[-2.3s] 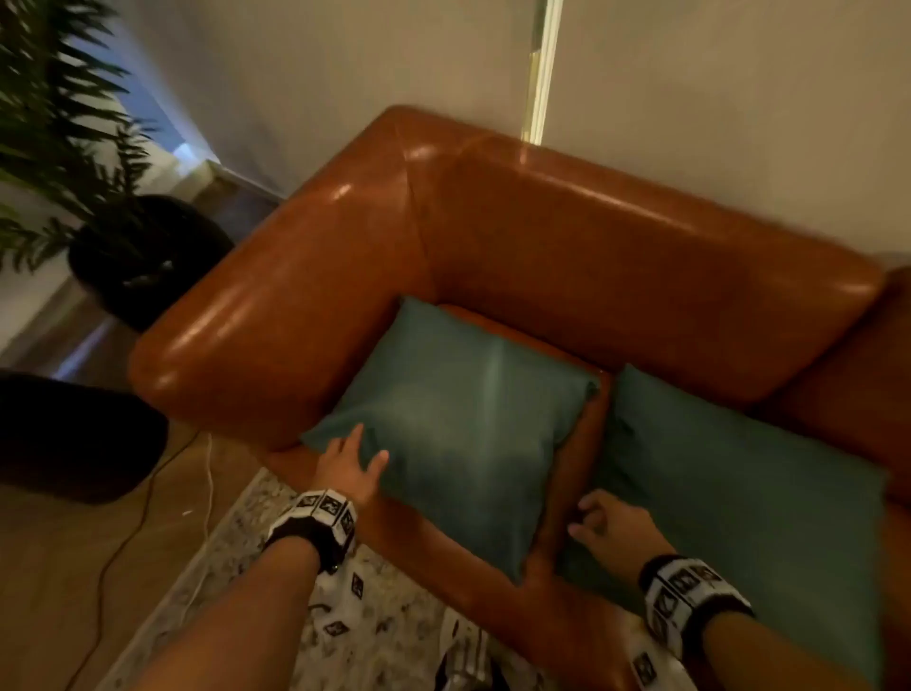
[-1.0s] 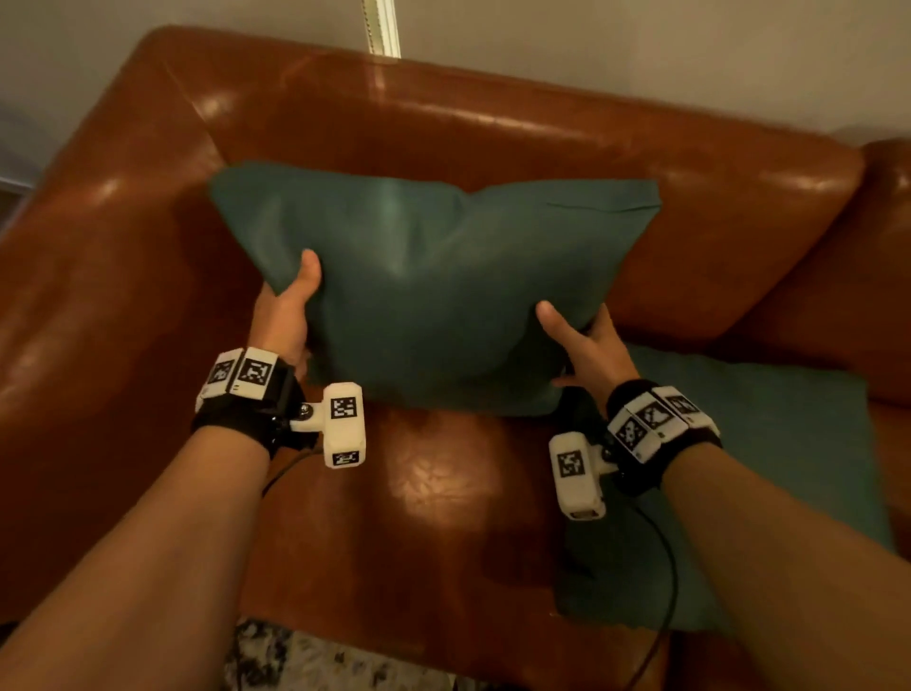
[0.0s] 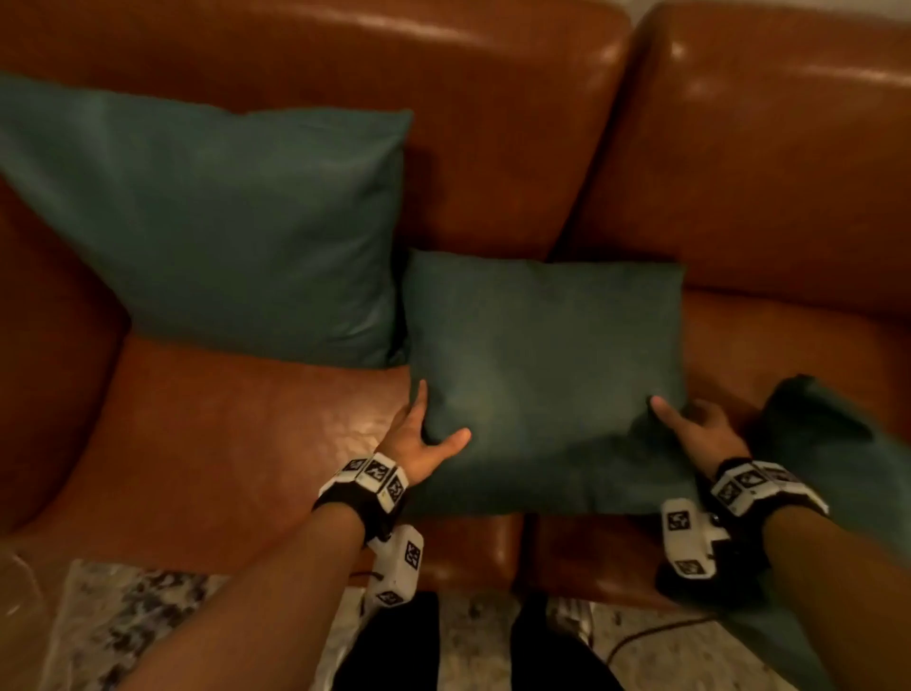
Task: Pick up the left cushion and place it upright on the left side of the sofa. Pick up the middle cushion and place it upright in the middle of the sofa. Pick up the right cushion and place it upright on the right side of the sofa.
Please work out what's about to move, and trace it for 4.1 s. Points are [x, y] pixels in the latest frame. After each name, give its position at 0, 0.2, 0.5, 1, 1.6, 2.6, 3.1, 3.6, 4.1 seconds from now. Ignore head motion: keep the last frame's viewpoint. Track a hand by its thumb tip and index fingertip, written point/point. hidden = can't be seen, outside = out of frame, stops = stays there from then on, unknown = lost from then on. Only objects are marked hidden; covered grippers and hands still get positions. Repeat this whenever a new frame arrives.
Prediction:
teal square cushion: [547, 382] [585, 389] [588, 406] [559, 251] [545, 252] stops
teal square cushion: [840, 499] [840, 499] [840, 499] [840, 499] [840, 499] [825, 433] [783, 418] [851, 318] [793, 272]
left hand: [460, 417]/[418, 379] [532, 435]/[481, 385] [507, 343]/[462, 329] [485, 316]/[428, 255] [447, 353]/[448, 346] [841, 434]/[765, 397] [730, 440]/[700, 447] [871, 276]/[808, 231] [875, 327]/[800, 267]
right hand: [642, 390]/[684, 401] [684, 430]/[707, 438] [708, 389]/[715, 397] [661, 314]/[705, 292] [690, 385]/[693, 373] outside outside outside outside

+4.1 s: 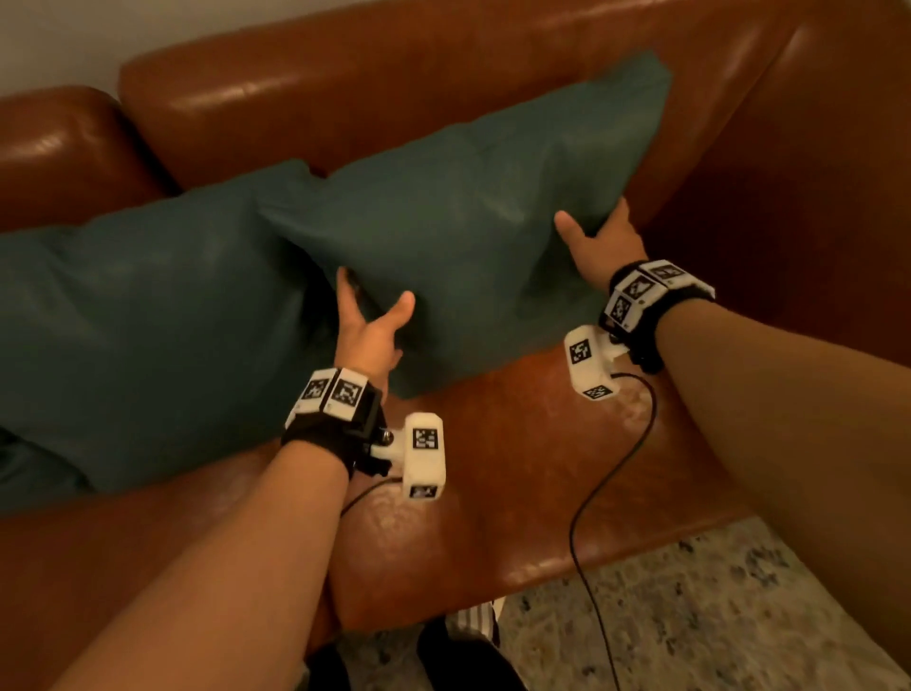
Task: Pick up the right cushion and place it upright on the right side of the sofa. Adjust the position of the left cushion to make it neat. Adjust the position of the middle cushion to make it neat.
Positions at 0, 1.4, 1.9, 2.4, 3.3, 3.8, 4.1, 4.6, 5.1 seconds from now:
teal square cushion: [28, 477] [28, 477] outside outside outside stops
teal square cushion: [149, 335] [149, 335] [149, 335] [149, 335] [149, 335] [193, 321] [212, 311] [210, 297] [231, 298]
teal square cushion: [477, 235] [576, 231] stops
left hand: [413, 297]/[349, 262] outside outside outside outside outside/[94, 346] [2, 327]/[110, 331] outside/[71, 340] [12, 350]/[59, 358]
right hand: [559, 209]/[609, 195] outside outside outside [141, 457]/[176, 466] [225, 285]/[311, 276] [238, 279]/[321, 262] [249, 297]/[335, 269] [281, 306]/[356, 283]

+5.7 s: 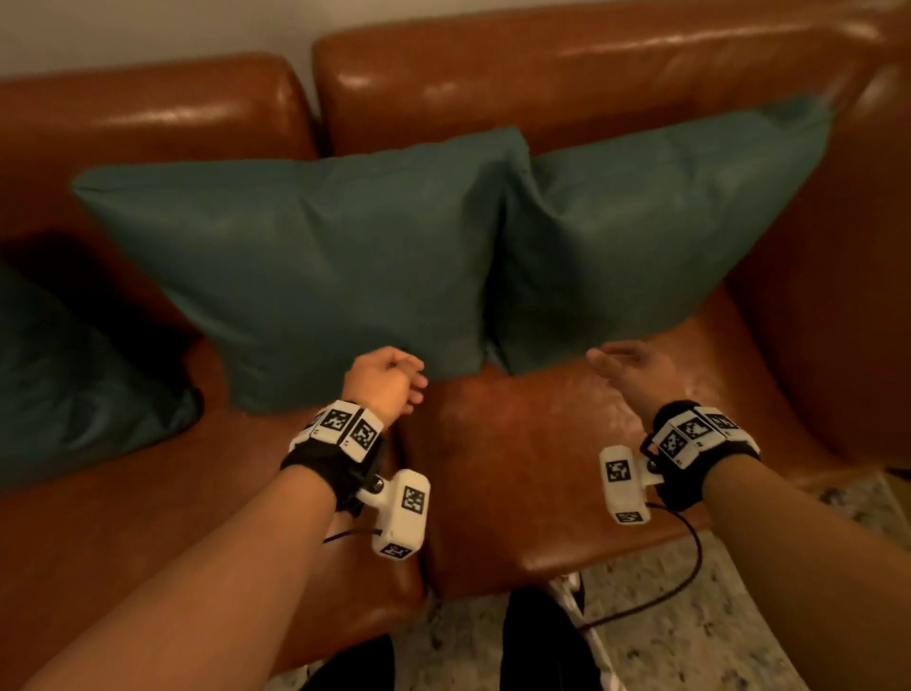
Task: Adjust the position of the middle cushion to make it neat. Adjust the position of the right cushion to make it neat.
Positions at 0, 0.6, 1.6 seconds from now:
teal square cushion: [641, 235] [563, 239] [671, 230]
left hand: [399, 367]/[409, 370] [543, 220]/[533, 256] [613, 202]/[591, 233]
right hand: [579, 350]/[590, 354] [783, 192]/[770, 202] [853, 189]/[831, 209]

